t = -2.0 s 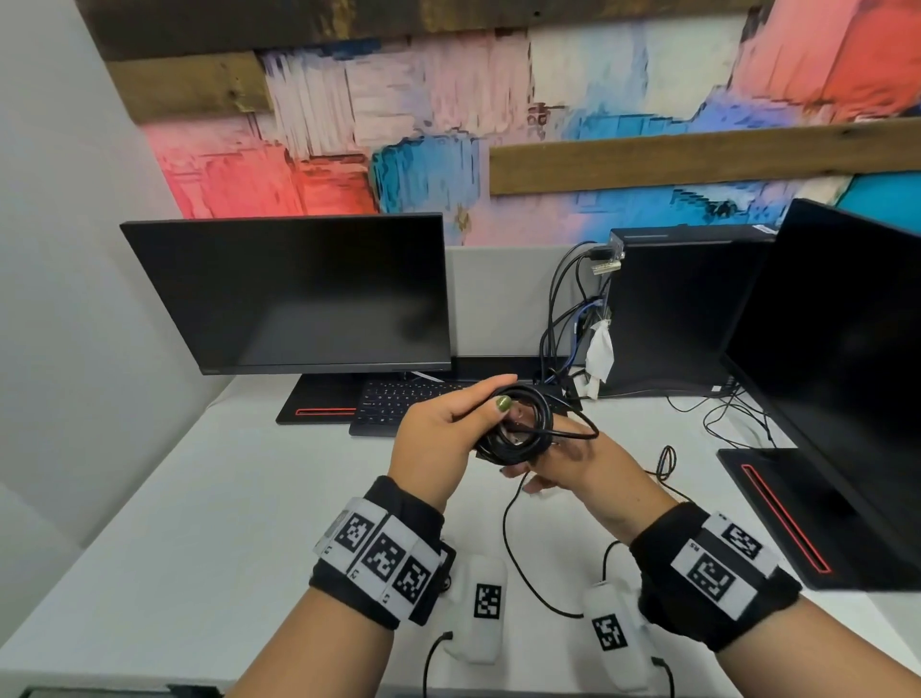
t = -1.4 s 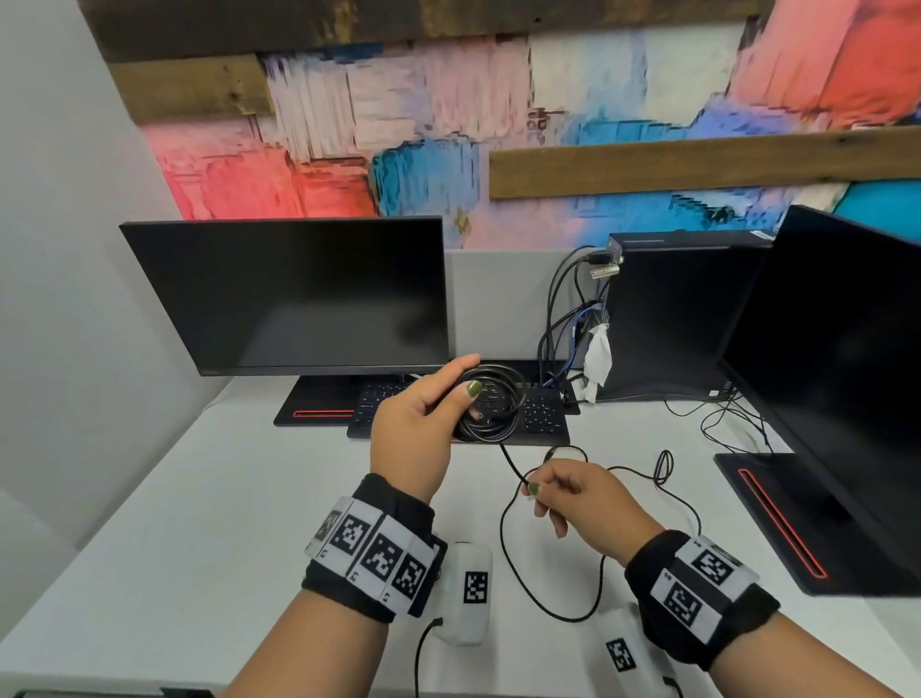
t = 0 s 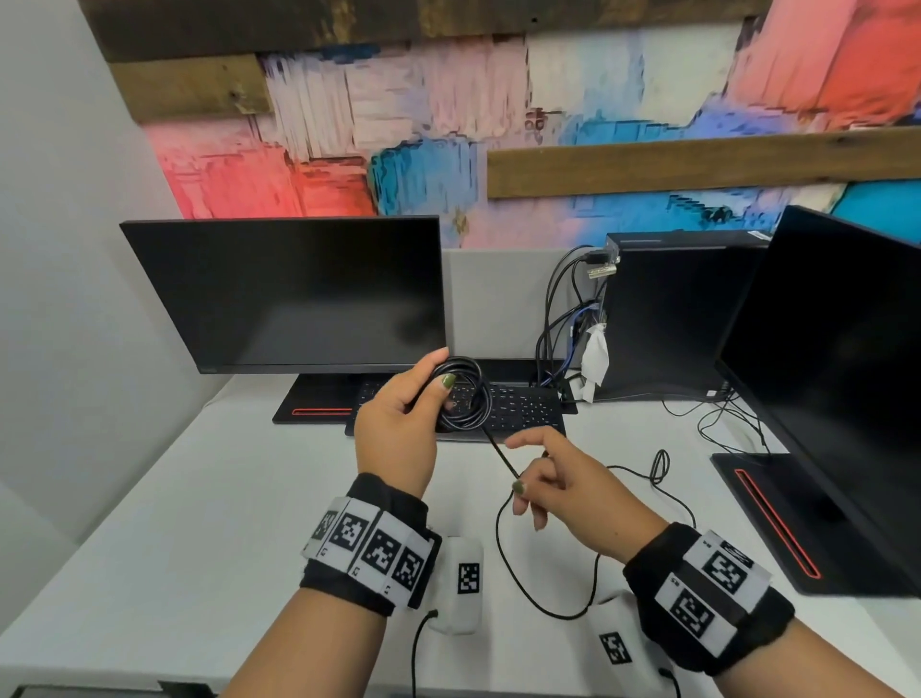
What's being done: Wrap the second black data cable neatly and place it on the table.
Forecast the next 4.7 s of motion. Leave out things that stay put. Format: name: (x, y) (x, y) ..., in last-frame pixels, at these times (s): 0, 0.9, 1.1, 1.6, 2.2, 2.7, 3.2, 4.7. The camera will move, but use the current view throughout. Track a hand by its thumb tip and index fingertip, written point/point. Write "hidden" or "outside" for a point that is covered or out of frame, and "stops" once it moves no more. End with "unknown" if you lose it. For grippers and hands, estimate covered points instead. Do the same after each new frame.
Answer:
black data cable: (462, 394) (494, 400) (500, 406) (512, 414) (502, 424) (517, 422) (523, 419) (521, 440)
left hand: (442, 377)/(448, 344) (474, 383)/(487, 351) (473, 391)/(494, 356) (490, 398)/(514, 363) (494, 420)/(515, 377) (508, 428)/(529, 387) (474, 425)/(505, 394) (468, 400)/(487, 398)
right hand: (519, 480)/(502, 452) (498, 412)/(516, 379) (503, 412)/(523, 360) (514, 427)/(516, 375) (509, 436)/(504, 367) (523, 429)/(510, 383) (521, 419)/(515, 390) (522, 440)/(513, 412)

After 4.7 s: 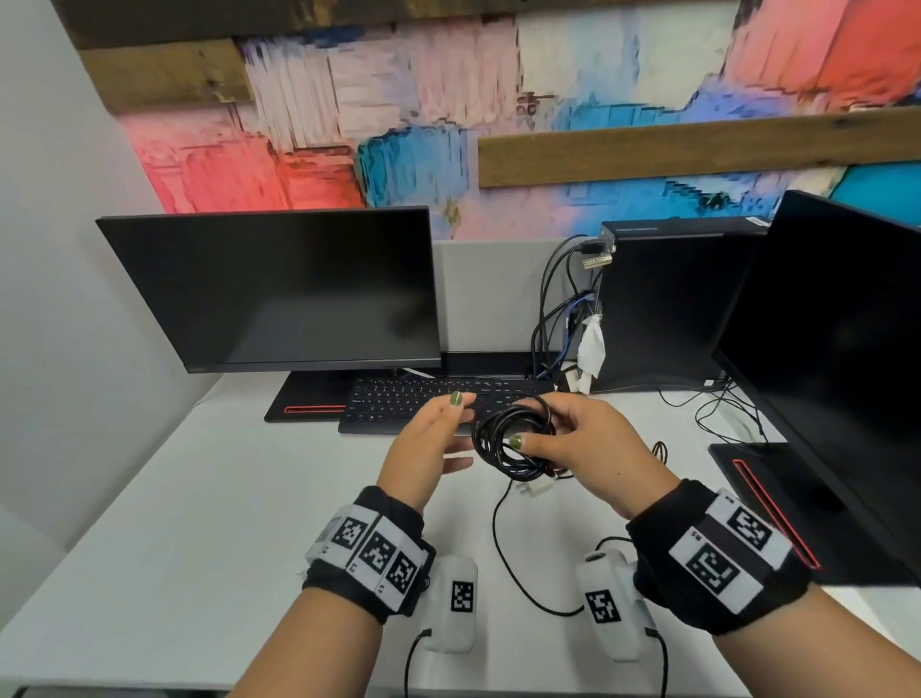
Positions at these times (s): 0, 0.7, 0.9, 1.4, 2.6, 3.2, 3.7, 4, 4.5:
black data cable: (515, 439) (448, 506) (440, 496) (448, 518) (469, 570) (470, 528) (480, 491) (480, 469) (445, 420)
left hand: (460, 399)/(479, 395) (439, 485)/(444, 481) (429, 475)/(434, 467) (440, 493)/(443, 485) (458, 534)/(465, 535) (462, 508)/(472, 505) (466, 469)/(478, 471) (461, 449)/(477, 441) (432, 403)/(447, 382)
right hand: (516, 439)/(506, 410) (478, 465)/(464, 453) (477, 470)/(468, 475) (480, 487)/(475, 491) (482, 549)/(478, 544) (474, 500)/(470, 482) (494, 480)/(482, 461) (531, 429)/(526, 433) (526, 447)/(528, 457)

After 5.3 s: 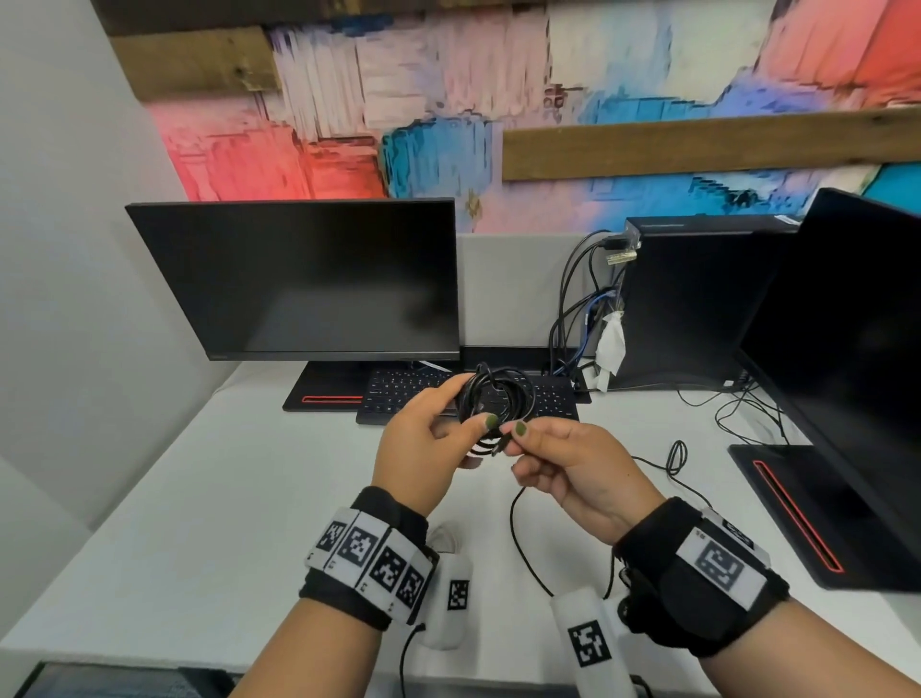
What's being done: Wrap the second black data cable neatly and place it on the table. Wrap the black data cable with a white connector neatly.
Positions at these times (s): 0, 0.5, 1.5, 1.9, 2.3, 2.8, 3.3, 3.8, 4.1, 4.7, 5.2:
black data cable: (495, 407) (502, 400) (518, 406) (517, 406) (516, 404) (501, 399) (506, 421) (510, 452) (501, 520) (481, 561) (467, 541)
coiled cream cable: (445, 537) (445, 537) (445, 537) (445, 537) (445, 537) (445, 537) (445, 537) (445, 537) (443, 538) (441, 540) (426, 519)
left hand: (487, 414)/(480, 370) (491, 414)/(480, 368) (498, 432)/(523, 427) (500, 426)/(530, 409) (503, 422)/(521, 393) (493, 418)/(497, 382) (494, 439)/(505, 416) (498, 462)/(473, 433) (485, 514)/(482, 496) (437, 557)/(444, 551) (433, 543)/(440, 537)
right hand: (514, 429)/(502, 435) (532, 419)/(523, 428) (550, 415)/(545, 409) (552, 408)/(544, 408) (529, 417)/(537, 411) (521, 443)/(518, 413) (506, 448)/(515, 417) (526, 434)/(515, 444) (516, 500)/(517, 517) (489, 542)/(496, 567) (512, 534)/(519, 526)

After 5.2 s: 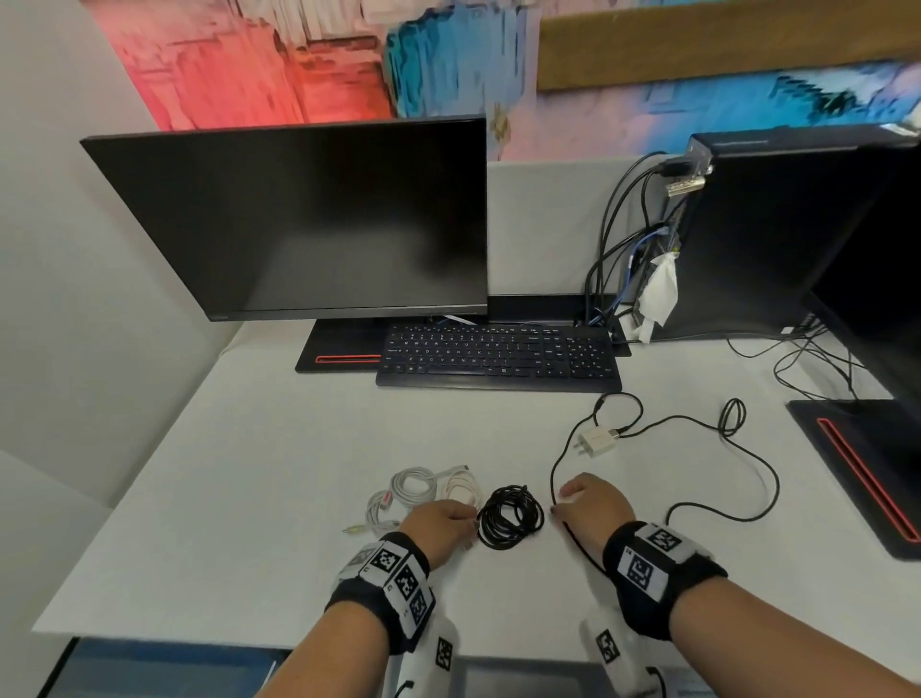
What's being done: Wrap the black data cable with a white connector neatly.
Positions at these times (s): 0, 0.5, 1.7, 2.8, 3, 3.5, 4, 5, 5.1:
black data cable: (509, 517) (527, 523) (542, 518) stops
black cable with white connector: (689, 419) (689, 419) (660, 424) (640, 456) (628, 446) (555, 439) (560, 439) (559, 390) (552, 393)
left hand: (473, 521)/(479, 512) (516, 494)/(531, 499) (626, 480)/(614, 478) (695, 483)/(687, 478) (668, 446)/(710, 443) (628, 405)/(651, 373) (583, 423)/(616, 402) (605, 361)/(633, 323) (599, 363)/(627, 325)
right hand: (557, 508)/(562, 497) (597, 602)/(603, 595) (690, 549)/(679, 507) (674, 406)/(649, 414) (677, 385)/(638, 399) (629, 446)/(616, 440) (597, 483)/(592, 486) (628, 432)/(609, 447) (618, 453)/(585, 433)

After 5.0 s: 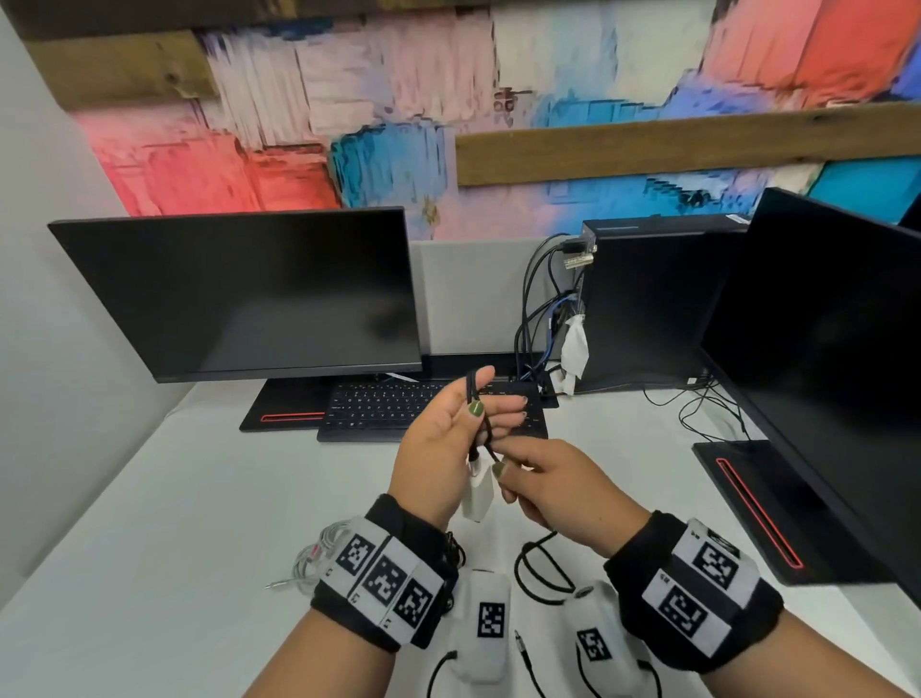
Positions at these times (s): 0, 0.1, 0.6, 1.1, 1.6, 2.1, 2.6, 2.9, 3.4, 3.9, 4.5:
black cable with white connector: (485, 439) (478, 442) (533, 442) (482, 433) (485, 418) (493, 428) (474, 446) (496, 418) (459, 404) (484, 412) (455, 400)
left hand: (474, 402)/(495, 370) (471, 403)/(492, 372) (525, 454)/(552, 458) (481, 393)/(496, 402) (478, 411)/(500, 428) (494, 413)/(520, 421) (465, 404)/(481, 424) (499, 417)/(514, 442) (472, 391)/(483, 389) (488, 407)/(491, 432) (474, 402)/(485, 377)
right hand: (501, 463)/(482, 476) (490, 481)/(463, 465) (542, 400)/(562, 402) (507, 420)/(479, 433) (485, 438)/(498, 463) (510, 392)/(506, 416) (474, 471)/(479, 483) (516, 382)/(522, 408) (487, 441)/(483, 478) (498, 411)/(507, 428) (474, 459)/(477, 488)

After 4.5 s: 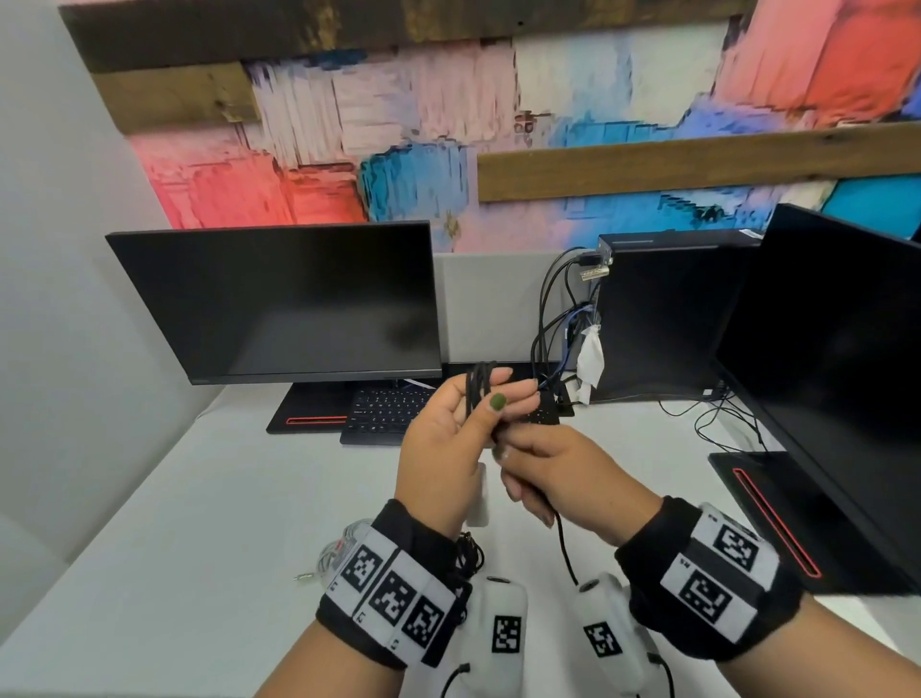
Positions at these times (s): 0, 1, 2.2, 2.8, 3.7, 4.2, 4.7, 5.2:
black cable with white connector: (482, 394) (498, 406) (523, 420) (501, 406) (509, 419) (510, 433) (523, 432) (507, 427)
left hand: (500, 395)/(510, 373) (518, 416)/(520, 404) (510, 398)/(535, 424) (480, 378)/(506, 399) (482, 388)/(496, 416) (486, 401)/(486, 420) (502, 403)/(503, 417) (481, 397)/(486, 414)
right hand: (499, 451)/(502, 478) (525, 398)/(513, 404) (534, 401)/(509, 403) (513, 417)/(486, 384) (519, 428)/(506, 421) (532, 453)/(496, 429) (533, 468)/(504, 409) (511, 423)/(515, 379)

